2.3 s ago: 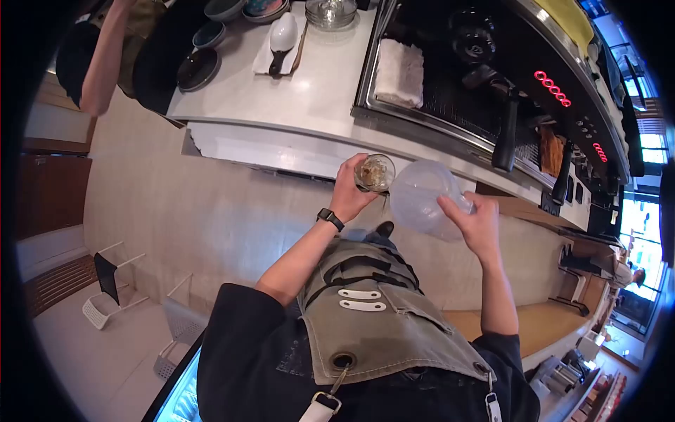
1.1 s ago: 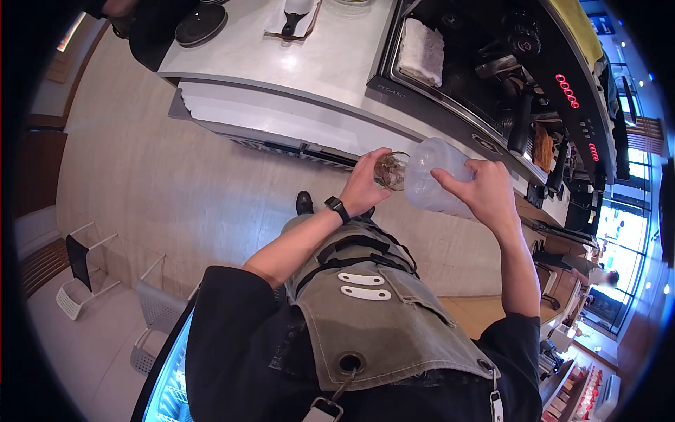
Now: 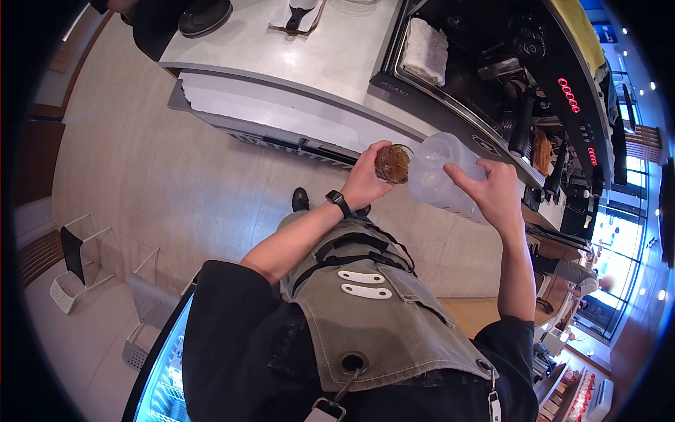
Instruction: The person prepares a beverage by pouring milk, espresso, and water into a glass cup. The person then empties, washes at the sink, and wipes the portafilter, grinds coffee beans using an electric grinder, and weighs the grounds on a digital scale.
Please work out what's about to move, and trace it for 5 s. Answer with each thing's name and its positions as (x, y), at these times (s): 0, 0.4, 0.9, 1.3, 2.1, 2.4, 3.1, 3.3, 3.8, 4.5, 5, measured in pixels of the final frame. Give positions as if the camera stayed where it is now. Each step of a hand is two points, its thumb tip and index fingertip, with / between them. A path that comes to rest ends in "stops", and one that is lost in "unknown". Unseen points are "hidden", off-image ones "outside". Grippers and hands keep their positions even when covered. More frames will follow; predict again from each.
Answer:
glass of iced drink: (393, 164) (393, 156) (360, 97) (244, 7) (234, 12) (247, 18) hidden hidden hidden hidden hidden
translucent plastic pitcher with lid: (444, 175) (450, 180) (442, 173) (434, 197) (449, 218) (468, 238) (541, 333) (549, 337) (556, 361) (524, 382) hidden
left hand: (394, 183)/(388, 143) (396, 178)/(385, 134) (374, 130)/(344, 71) (269, 22)/(231, 2) (257, 22)/(217, 9) (266, 108)/(264, 110) (460, 233)/(456, 234) (476, 238)/(474, 238) (544, 268)/(543, 266) (531, 275)/(530, 273) (530, 276)/(530, 277)
right hand: (450, 169)/(473, 180) (477, 173)/(476, 191) (499, 199)/(482, 177) (481, 225)/(464, 207) (489, 251)/(477, 235) (491, 269)/(483, 259) (535, 339)/(535, 333) (544, 340)/(545, 336) (554, 367)/(553, 364) (529, 378)/(529, 377) (522, 373)/(521, 373)

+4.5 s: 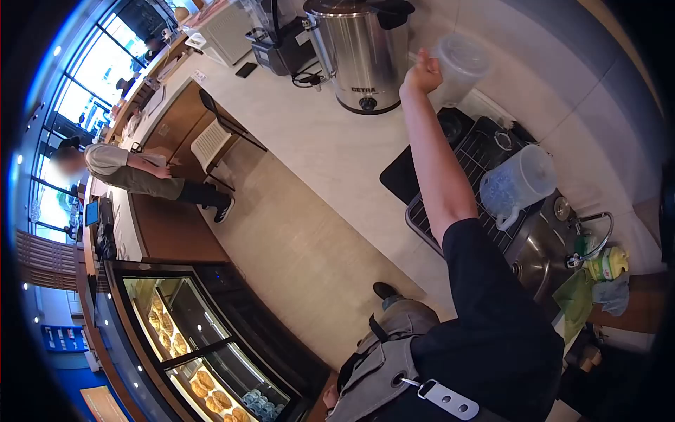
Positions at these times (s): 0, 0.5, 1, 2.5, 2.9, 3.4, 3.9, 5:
left hand: (333, 380)/(335, 381) (341, 385)/(343, 385) (393, 400)/(391, 403) outside outside outside outside unknown
right hand: (423, 48)/(420, 52) (413, 73)/(415, 76) (338, 214)/(338, 208) outside outside unknown

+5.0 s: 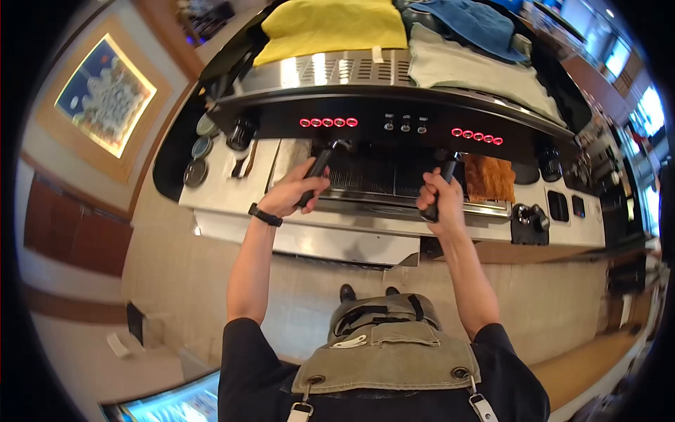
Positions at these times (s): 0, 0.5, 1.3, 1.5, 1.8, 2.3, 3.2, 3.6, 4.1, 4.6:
black-handled portafilter: (322, 160) (303, 153) (322, 192) (325, 197) (320, 197) (303, 200) (470, 227) (570, 232) (572, 208) (582, 199)
small dark metal cup: hidden (395, 175) (403, 167) (403, 166) (396, 166) (390, 160) (471, 172) hidden hidden hidden
left hand: (328, 181)/(328, 173) (301, 169)/(310, 162) (308, 222)/(312, 225) (310, 225)/(318, 231) (307, 225)/(316, 231) (292, 227)/(301, 232) (461, 262)/(465, 257) (567, 252)/(563, 245) (529, 262)/(527, 255) (523, 260)/(519, 253)
right hand: (428, 174)/(438, 175) (403, 170)/(406, 167) (409, 174)/(420, 169) (409, 173)/(419, 168) (388, 167)/(399, 165) (396, 178)/(397, 183) (464, 273)/(454, 269) (565, 255)/(559, 251) (570, 226)/(576, 214) (581, 220)/(586, 209)

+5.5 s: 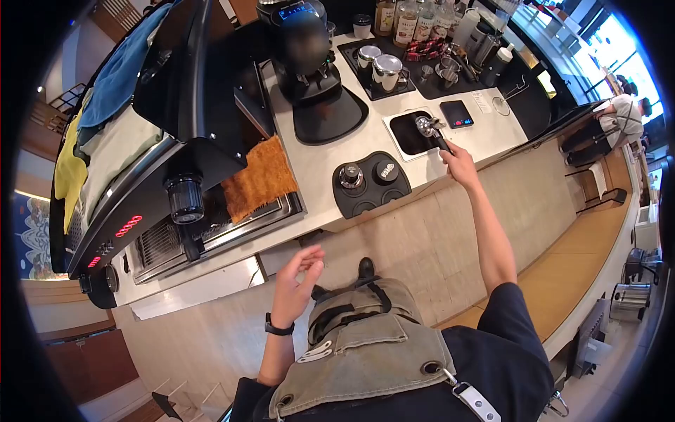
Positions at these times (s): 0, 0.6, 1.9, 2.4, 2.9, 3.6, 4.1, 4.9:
black-handled portafilter: (431, 132) (430, 131) (442, 115) (441, 120) (444, 109) (449, 109) (452, 105) (437, 105)
orange cloth: (258, 178) (257, 179) (417, 96) (411, 116) (418, 112) (420, 109) (420, 101) (413, 122)
left hand: (319, 264)/(317, 248) (289, 197)/(264, 172) (417, 84)/(422, 84) (419, 112)/(426, 100) (425, 115)/(430, 106) (427, 94)/(430, 97) (440, 102)/(437, 94) (412, 93)/(416, 94)
right hand: (444, 152)/(442, 143) (440, 154)/(443, 138) (440, 142)/(447, 131) (446, 152)/(458, 134) (451, 134)/(448, 129) (460, 134)/(457, 122) (463, 128)/(454, 126) (463, 129)/(456, 110)

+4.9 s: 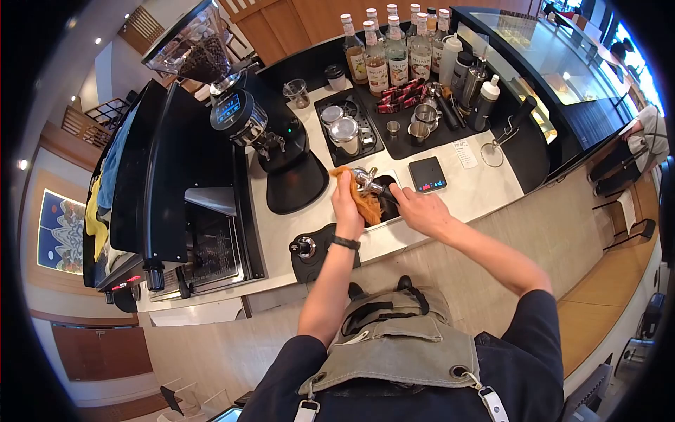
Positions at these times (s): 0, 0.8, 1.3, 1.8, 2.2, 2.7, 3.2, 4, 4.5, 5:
black-handled portafilter: (371, 185) (380, 184) (379, 174) (388, 189) (382, 203) (339, 246) (215, 289) (194, 262) (185, 270) (171, 288)
orange cloth: (361, 197) (354, 186) (367, 191) (363, 200) (365, 211) (352, 238) (252, 320) (205, 319) (219, 310) (224, 311)
left hand: (343, 174)/(353, 172) (367, 194)/(366, 182) (359, 179)/(367, 174) (356, 190)/(369, 184) (361, 204)/(368, 196) (349, 234)/(350, 220) (225, 318)/(238, 306) (194, 328)/(198, 317) (228, 316)/(221, 305) (127, 304)/(119, 303)
right hand: (404, 208)/(396, 187) (393, 219)/(390, 215) (400, 209)/(403, 190) (393, 224)/(387, 219) (395, 235)/(392, 231) (373, 269)/(370, 266) (253, 301)/(259, 294) (213, 257)/(225, 244) (203, 261)/(214, 251) (219, 320)/(220, 315)

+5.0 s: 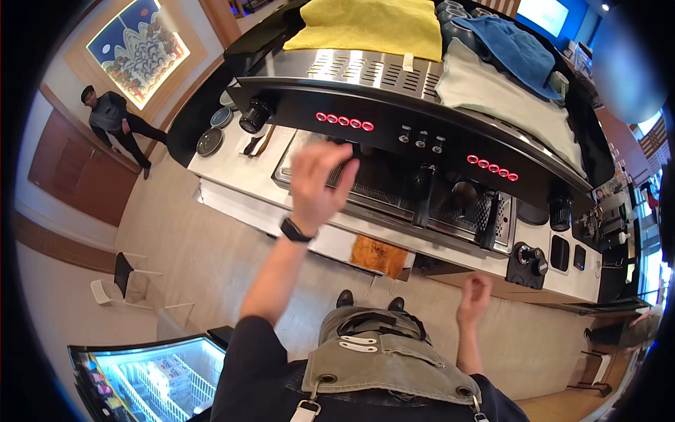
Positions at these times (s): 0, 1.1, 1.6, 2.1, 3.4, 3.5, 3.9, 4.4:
spare black-handled portafilter: (593, 221) (593, 221) (593, 221) (593, 221) (593, 221) (596, 217) (617, 219) (557, 262)
left hand: (355, 166)/(350, 150) (371, 125)/(404, 89) (372, 125)/(406, 88) (349, 75)/(344, 48) (582, 264)/(583, 257) (583, 264)/(585, 257) (580, 271)/(578, 266) (592, 256)/(600, 241)
right hand: (468, 281)/(472, 275) (443, 298)/(441, 297) (487, 221)/(502, 213) (504, 234)/(505, 229) (597, 229)/(601, 225) (599, 229)/(602, 225) (614, 231)/(612, 233) (563, 277)/(561, 270)

